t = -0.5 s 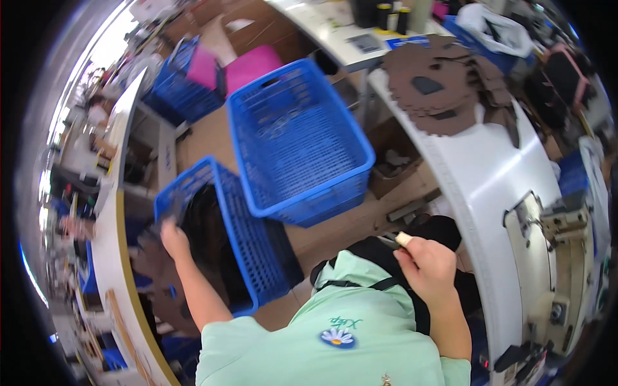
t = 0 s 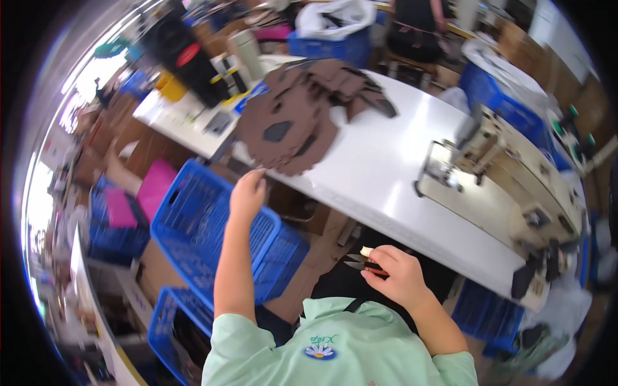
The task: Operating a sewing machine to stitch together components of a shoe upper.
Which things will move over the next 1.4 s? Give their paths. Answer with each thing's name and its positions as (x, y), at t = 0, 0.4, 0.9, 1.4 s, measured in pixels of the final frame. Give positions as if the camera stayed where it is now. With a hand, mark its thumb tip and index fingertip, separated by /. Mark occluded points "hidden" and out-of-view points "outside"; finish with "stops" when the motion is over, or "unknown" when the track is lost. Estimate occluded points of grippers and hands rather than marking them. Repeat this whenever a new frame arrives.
thread snips: (366, 262) (462, 282) (533, 281) (523, 288)
left hand: (260, 186)/(260, 175) (350, 177)/(353, 167) (338, 179)/(344, 169) (325, 191)/(326, 177)
right hand: (368, 271)/(367, 256) (460, 294)/(465, 283) (526, 288)/(530, 282) (502, 300)/(518, 302)

